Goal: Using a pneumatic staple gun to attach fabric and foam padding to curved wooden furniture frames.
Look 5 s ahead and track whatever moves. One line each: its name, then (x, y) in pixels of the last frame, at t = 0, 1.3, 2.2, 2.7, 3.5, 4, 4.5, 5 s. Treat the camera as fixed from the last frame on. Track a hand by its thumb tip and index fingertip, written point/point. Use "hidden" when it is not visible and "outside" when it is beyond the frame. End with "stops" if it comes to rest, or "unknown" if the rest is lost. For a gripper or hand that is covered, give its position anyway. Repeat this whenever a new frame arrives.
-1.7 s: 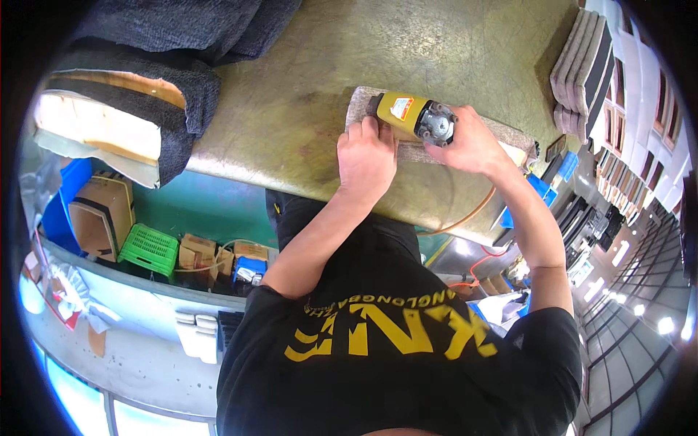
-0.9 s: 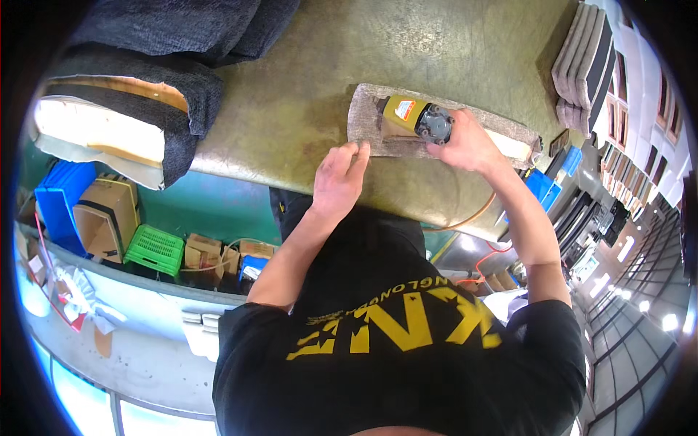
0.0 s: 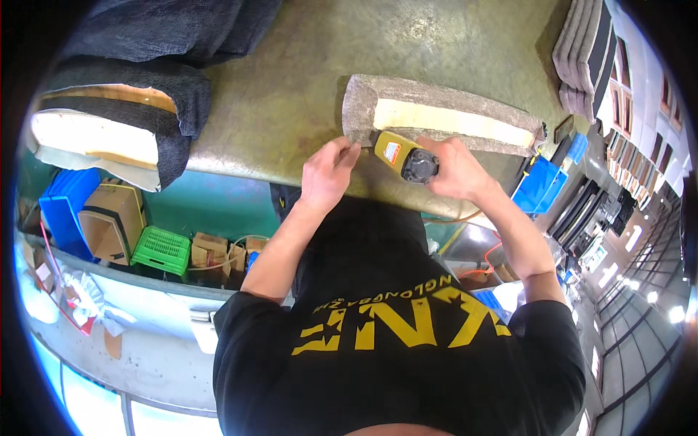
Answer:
yellow pneumatic staple gun: (404, 156) (496, 183) (504, 181) (511, 180) (511, 180) (497, 186) (508, 197) (394, 95)
curved wooden panel wrapped in beige fabric: (445, 117) (475, 124) (468, 131) (441, 126) (443, 124) (439, 128) (435, 125) (412, 127)
left hand: (358, 151)/(352, 145) (473, 107)/(469, 79) (389, 164)/(351, 131) (331, 110)/(315, 93) (351, 111)/(336, 89) (352, 113)/(335, 90) (358, 112)/(348, 92) (364, 116)/(361, 102)
right hand: (428, 174)/(421, 156) (489, 203)/(505, 191) (452, 94)/(446, 73) (361, 114)/(353, 85) (363, 113)/(354, 97) (479, 207)/(499, 189) (492, 210)/(497, 194) (415, 124)/(421, 106)

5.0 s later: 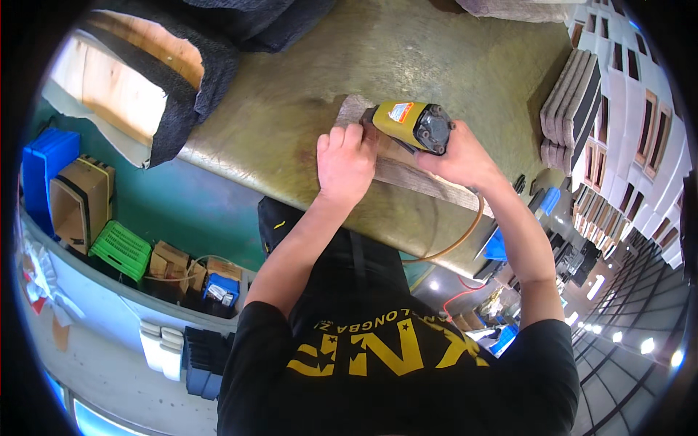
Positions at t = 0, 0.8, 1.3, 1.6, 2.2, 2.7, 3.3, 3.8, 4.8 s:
yellow pneumatic staple gun: (410, 125) (402, 128) (389, 165) (389, 179) (382, 182) (424, 224) (469, 237) stops
curved wooden panel wrapped in beige fabric: (414, 161) (418, 164) (425, 154) (423, 159) (420, 158) (432, 165) (462, 181) stops
black backing fabric strip: hidden hidden hidden hidden hidden hidden hidden (522, 209) (554, 246)
left hand: (370, 144)/(369, 130) (346, 169)/(352, 155) (342, 182)/(348, 162) (336, 196)/(341, 174) (331, 189)/(336, 181) (324, 190)/(335, 178) (447, 182)/(463, 160) (455, 177)/(463, 155) (459, 179)/(471, 156)
right hand: (421, 158)/(426, 143) (415, 156)/(424, 144) (409, 187)/(404, 164) (405, 200)/(399, 179) (399, 203)/(393, 182) (428, 249)/(429, 227) (484, 260)/(493, 251) (517, 229)/(516, 236) (555, 254)/(553, 255)

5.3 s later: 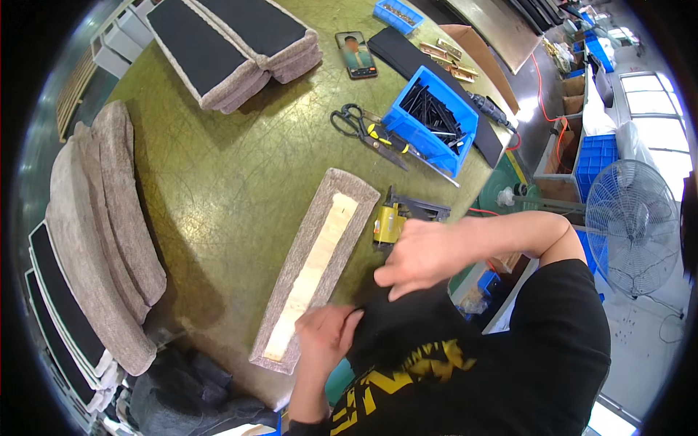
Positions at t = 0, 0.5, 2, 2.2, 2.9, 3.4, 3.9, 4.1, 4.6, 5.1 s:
yellow pneumatic staple gun: (401, 220) (401, 220) (401, 223) (409, 225) (363, 185) (415, 206) (402, 206) (410, 203) (360, 296) (293, 350)
curved wooden panel wrapped in beige fabric: (312, 269) (312, 269) (312, 269) (312, 269) (312, 269) (312, 269) (312, 269) (312, 269) (311, 284) (316, 284)
black backing fabric strip: (387, 311) (326, 262) (304, 276) (313, 277) (326, 278) (323, 273) (315, 275) (317, 283) (330, 269) (346, 254)
left hand: (358, 314)/(350, 309) (289, 323)/(283, 328) (365, 219)/(340, 192) (366, 221)/(340, 194) (369, 220)/(344, 194) (370, 220)/(354, 193) (368, 221)/(362, 195) (350, 243)/(335, 222) (268, 350)/(250, 345) (266, 347)/(260, 341)
right hand: (400, 294)/(401, 272) (354, 193)/(354, 182) (411, 243)/(405, 211) (416, 243)/(408, 220) (369, 209)/(371, 197) (416, 229)/(419, 221) (408, 229)/(410, 220) (408, 225)/(415, 216) (362, 321)/(369, 298) (296, 368)/(303, 360)

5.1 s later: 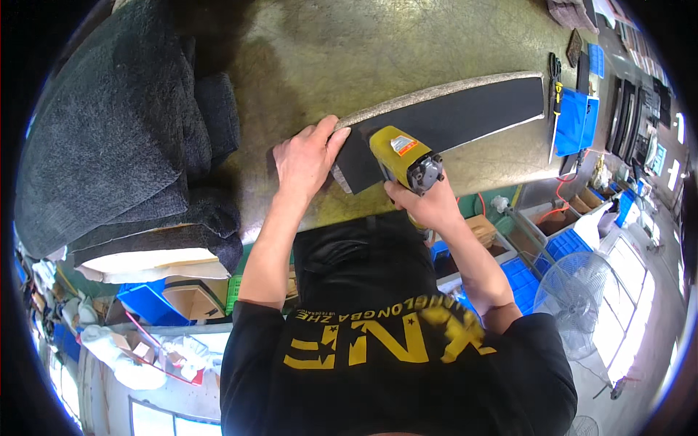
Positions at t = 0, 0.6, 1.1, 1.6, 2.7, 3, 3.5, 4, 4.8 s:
yellow pneumatic staple gun: (405, 159) (437, 202) (402, 206) (477, 186) (532, 109) (520, 112) (499, 118) (481, 124) (445, 135)
curved wooden panel wrapped in beige fabric: (442, 120) (436, 121) (427, 118) stops
black backing fabric strip: (442, 124) (435, 124) (428, 120) stops
left hand: (347, 134)/(332, 123) (361, 183)/(377, 154) (347, 192)/(362, 172) (409, 180)/(418, 152) (438, 151)/(441, 110) (440, 151)/(442, 111) (442, 152)/(444, 111) (423, 163)/(428, 122) (373, 182)/(381, 144)
right hand: (388, 185)/(397, 182) (416, 221)/(421, 215) (392, 227)/(398, 210) (465, 210)/(469, 194) (521, 123)/(521, 119) (511, 127)/(511, 125) (490, 137)/(490, 129) (471, 143)/(472, 137) (431, 159)/(434, 147)

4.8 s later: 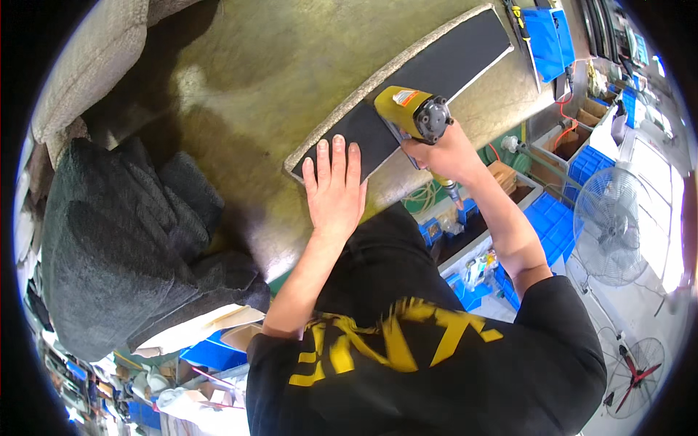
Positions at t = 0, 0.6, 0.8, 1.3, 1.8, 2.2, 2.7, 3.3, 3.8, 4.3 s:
yellow pneumatic staple gun: (412, 114) (365, 153) (357, 164) (464, 152) (517, 97) (501, 84) (487, 97) (493, 92) (521, 63) (519, 57)
curved wooden panel wrapped in beige fabric: (395, 89) (395, 89) (395, 89) (404, 67) (423, 50) stops
black backing fabric strip: (397, 90) (397, 90) (397, 90) (405, 68) (425, 51) stops
strip of black staples: hidden hidden hidden hidden hidden hidden hidden (551, 29) (545, 74) (533, 56)
left hand: (364, 185)/(354, 148) (356, 190)/(346, 157) (354, 191)/(347, 161) (368, 164)/(355, 131) (482, 97)/(494, 120) (509, 108)/(503, 99) (504, 137)/(498, 117) (509, 121)/(500, 117) (543, 113)/(531, 84) (547, 105)/(532, 71)
right hand: (407, 146)/(407, 130) (379, 175)/(378, 155) (381, 185)/(378, 164) (463, 164)/(452, 148) (537, 96)/(513, 89) (569, 82)/(565, 79) (548, 52)/(551, 52) (551, 28)/(552, 32) (555, 103)/(556, 84) (547, 94)/(545, 69)

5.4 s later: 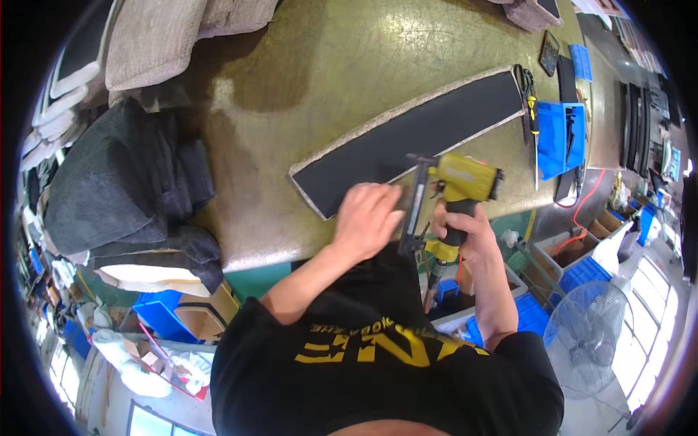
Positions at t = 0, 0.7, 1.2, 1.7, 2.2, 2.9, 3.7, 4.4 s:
yellow pneumatic staple gun: (453, 198) (378, 171) (516, 173) (524, 141) (507, 152) (481, 172) (447, 192) (406, 216)
left hand: (399, 217)/(396, 188) (347, 210)/(350, 189) (390, 190)/(401, 162) (378, 185)/(389, 168) (379, 182)/(390, 168) (383, 185)/(397, 167) (326, 223)/(338, 206) (325, 222)/(339, 210)
right hand: (449, 212)/(444, 196) (374, 199)/(381, 196) (504, 189)/(505, 181) (518, 157)/(519, 148) (504, 171)/(505, 159) (474, 192)/(476, 184) (441, 212)/(445, 205) (402, 233)/(406, 216)

